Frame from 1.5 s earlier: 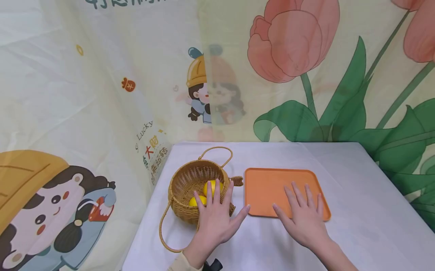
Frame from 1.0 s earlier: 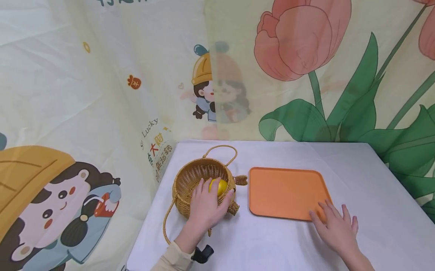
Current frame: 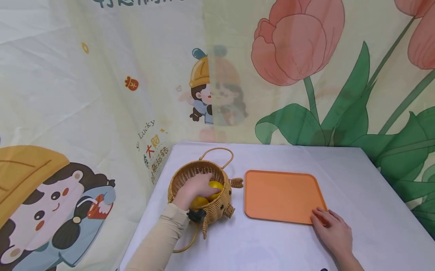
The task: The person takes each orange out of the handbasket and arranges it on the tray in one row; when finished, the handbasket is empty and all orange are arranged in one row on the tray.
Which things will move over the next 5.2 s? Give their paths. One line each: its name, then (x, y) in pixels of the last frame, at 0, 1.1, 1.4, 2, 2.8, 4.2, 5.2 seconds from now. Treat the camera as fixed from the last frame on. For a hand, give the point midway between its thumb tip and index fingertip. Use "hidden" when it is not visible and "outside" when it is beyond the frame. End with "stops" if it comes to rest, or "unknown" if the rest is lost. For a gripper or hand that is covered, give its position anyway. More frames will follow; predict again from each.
yellow-orange citrus fruit: (215, 189) (216, 189) (216, 188) (216, 186) (216, 184) (294, 188) (295, 178)
left hand: (216, 183) (217, 187) (217, 189) (218, 185) (218, 185) (295, 188) (294, 177)

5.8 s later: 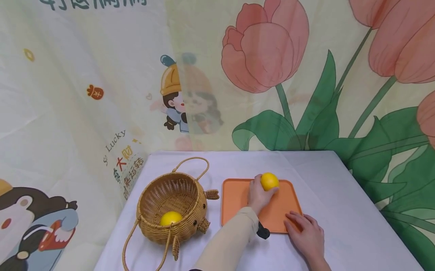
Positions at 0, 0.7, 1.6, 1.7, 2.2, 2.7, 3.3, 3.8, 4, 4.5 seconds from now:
left hand: (269, 182) (269, 182) (266, 182) (266, 182) (259, 175) (241, 169) (185, 194) (179, 212) (177, 217) (174, 222)

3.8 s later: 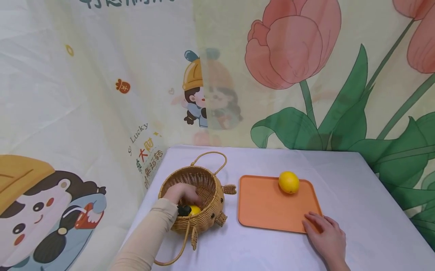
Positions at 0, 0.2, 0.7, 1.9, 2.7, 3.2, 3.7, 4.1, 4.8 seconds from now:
yellow-orange citrus fruit: (193, 212) (192, 213) hidden (201, 192) (202, 193) (204, 185) (208, 177) (222, 175) (239, 178)
left hand: (198, 205) (196, 210) (192, 214) (204, 188) (207, 192) (209, 183) (210, 171) (223, 168) (240, 171)

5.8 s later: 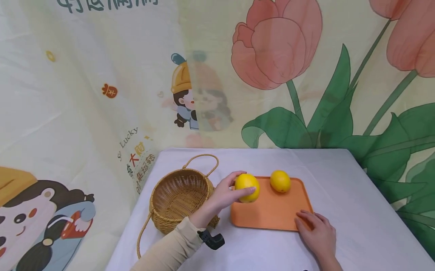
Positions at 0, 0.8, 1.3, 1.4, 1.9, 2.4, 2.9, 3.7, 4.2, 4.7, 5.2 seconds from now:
yellow-orange citrus fruit: (247, 188) (247, 191) (249, 192) (249, 192) (250, 191) (250, 189) (251, 182) (249, 177) stops
left hand: (250, 181) (249, 185) (250, 187) (249, 186) (250, 187) (251, 185) (251, 177) stops

